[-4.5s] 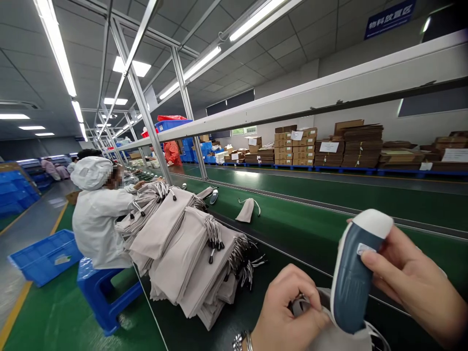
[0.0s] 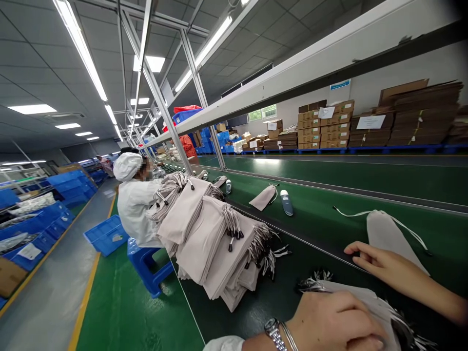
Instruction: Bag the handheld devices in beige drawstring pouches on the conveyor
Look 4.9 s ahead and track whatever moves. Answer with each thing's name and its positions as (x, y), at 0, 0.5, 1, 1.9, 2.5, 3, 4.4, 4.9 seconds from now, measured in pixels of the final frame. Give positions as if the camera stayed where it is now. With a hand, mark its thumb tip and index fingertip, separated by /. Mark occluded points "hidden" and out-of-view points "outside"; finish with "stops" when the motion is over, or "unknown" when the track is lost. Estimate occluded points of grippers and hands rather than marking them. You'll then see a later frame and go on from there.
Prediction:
blue and white handheld device: (287, 203) (287, 203) (287, 203) (287, 203) (366, 216) (445, 264) hidden hidden
beige drawstring pouch: (377, 320) (377, 320) (377, 320) (377, 320) (377, 320) outside hidden hidden
left hand: (385, 343)/(386, 340) (393, 347)/(386, 343) (388, 345)/(386, 341) (342, 286)/(351, 293) (341, 285)/(350, 301) (362, 309)/(354, 314) (354, 312)/(372, 318) (359, 323)/(370, 318)

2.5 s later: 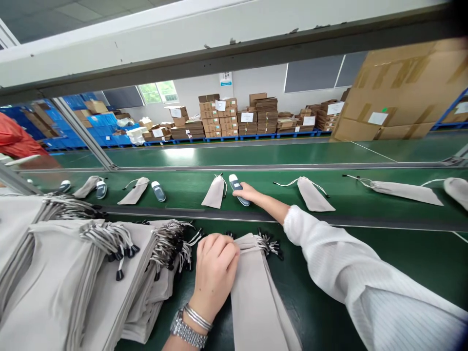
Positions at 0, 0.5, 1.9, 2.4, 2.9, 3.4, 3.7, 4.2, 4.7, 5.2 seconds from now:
blue and white handheld device: (238, 190) (255, 216) hidden hidden hidden hidden hidden hidden hidden hidden
beige drawstring pouch: (256, 300) (261, 314) (417, 187) stops
blue and white handheld device: (159, 191) (159, 191) (159, 191) (159, 191) (159, 191) (159, 191) (159, 191) (230, 193) (242, 195) hidden
beige drawstring pouch: hidden hidden (249, 290) (249, 290) (249, 290) (249, 290) (249, 290) (261, 300) (260, 306) (261, 316)
left hand: (234, 249)/(239, 258) (244, 260)/(239, 268) (242, 264)/(250, 261) (246, 269)/(250, 261) (245, 268)/(249, 263) (234, 255)/(240, 258) (231, 252)/(236, 250) (235, 259)/(234, 269) (242, 259)/(236, 266) (232, 253)/(222, 261)
right hand: (234, 194)/(237, 189) (242, 215)/(247, 195) (250, 207)/(244, 207) (247, 224)/(244, 224) (247, 224)/(244, 224) (249, 220)/(244, 219) (250, 219)/(245, 218) (238, 200)/(236, 197) (235, 196)/(235, 195) (241, 244)/(229, 239)

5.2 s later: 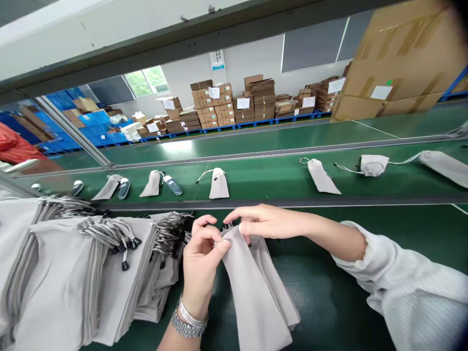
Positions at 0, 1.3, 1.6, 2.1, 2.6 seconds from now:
beige drawstring pouch: (254, 292) (309, 171) stops
left hand: (228, 238)/(220, 246) (230, 233)/(225, 227) (231, 234)/(227, 228) (231, 235)/(232, 234) (231, 239)/(237, 238)
right hand: (237, 229)/(226, 226) (255, 201)/(249, 200) stops

